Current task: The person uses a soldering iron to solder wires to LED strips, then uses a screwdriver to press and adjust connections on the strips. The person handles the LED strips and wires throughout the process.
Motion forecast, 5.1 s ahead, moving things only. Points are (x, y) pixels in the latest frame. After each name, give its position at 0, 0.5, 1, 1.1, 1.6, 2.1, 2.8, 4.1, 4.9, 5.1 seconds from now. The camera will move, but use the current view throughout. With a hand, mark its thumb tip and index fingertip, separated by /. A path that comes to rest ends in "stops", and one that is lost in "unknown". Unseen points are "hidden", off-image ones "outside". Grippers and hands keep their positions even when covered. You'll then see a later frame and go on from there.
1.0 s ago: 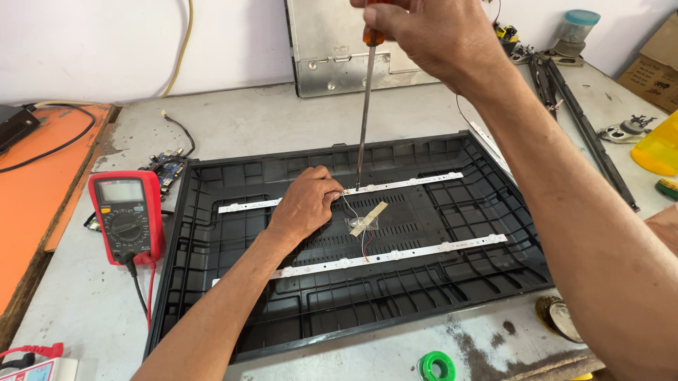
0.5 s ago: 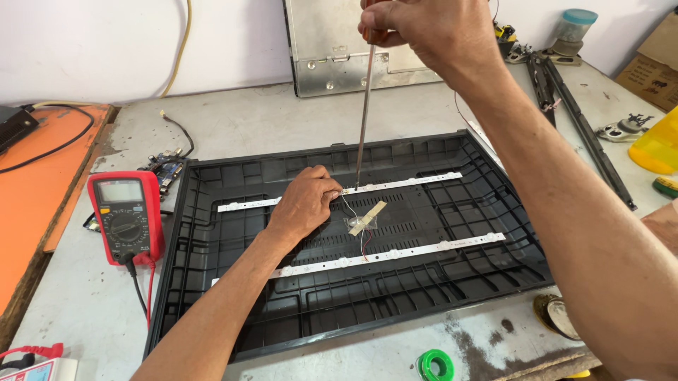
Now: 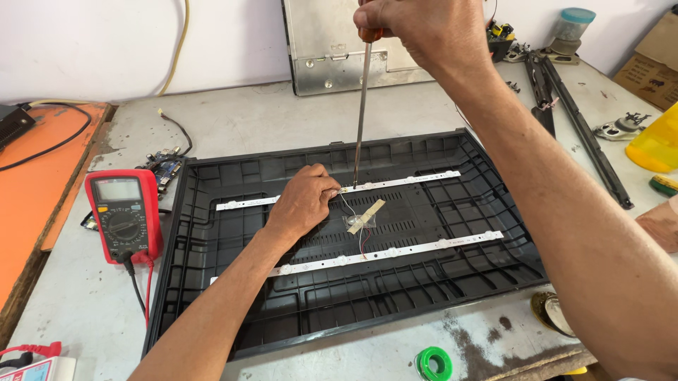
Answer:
long screwdriver with orange handle: (367, 66) (360, 66) (360, 67) (364, 67) (423, 72) (437, 86) (444, 134) (438, 130) (428, 129) (427, 129)
left hand: (337, 191)/(339, 193) (337, 191)/(339, 194) (338, 192)/(340, 192) (338, 191)/(342, 189) (330, 193)/(340, 192) (326, 195)/(335, 194) (399, 250)/(395, 245) (384, 254)/(381, 249) (376, 255)/(375, 255) (377, 255)/(376, 254)
right hand: (357, 6)/(365, 12) (356, 16)/(358, 11) (353, 16)/outside (361, 15)/outside (437, 16)/outside (450, 31)/outside (436, 79)/outside (439, 75)/outside (425, 76)/outside (424, 78)/outside

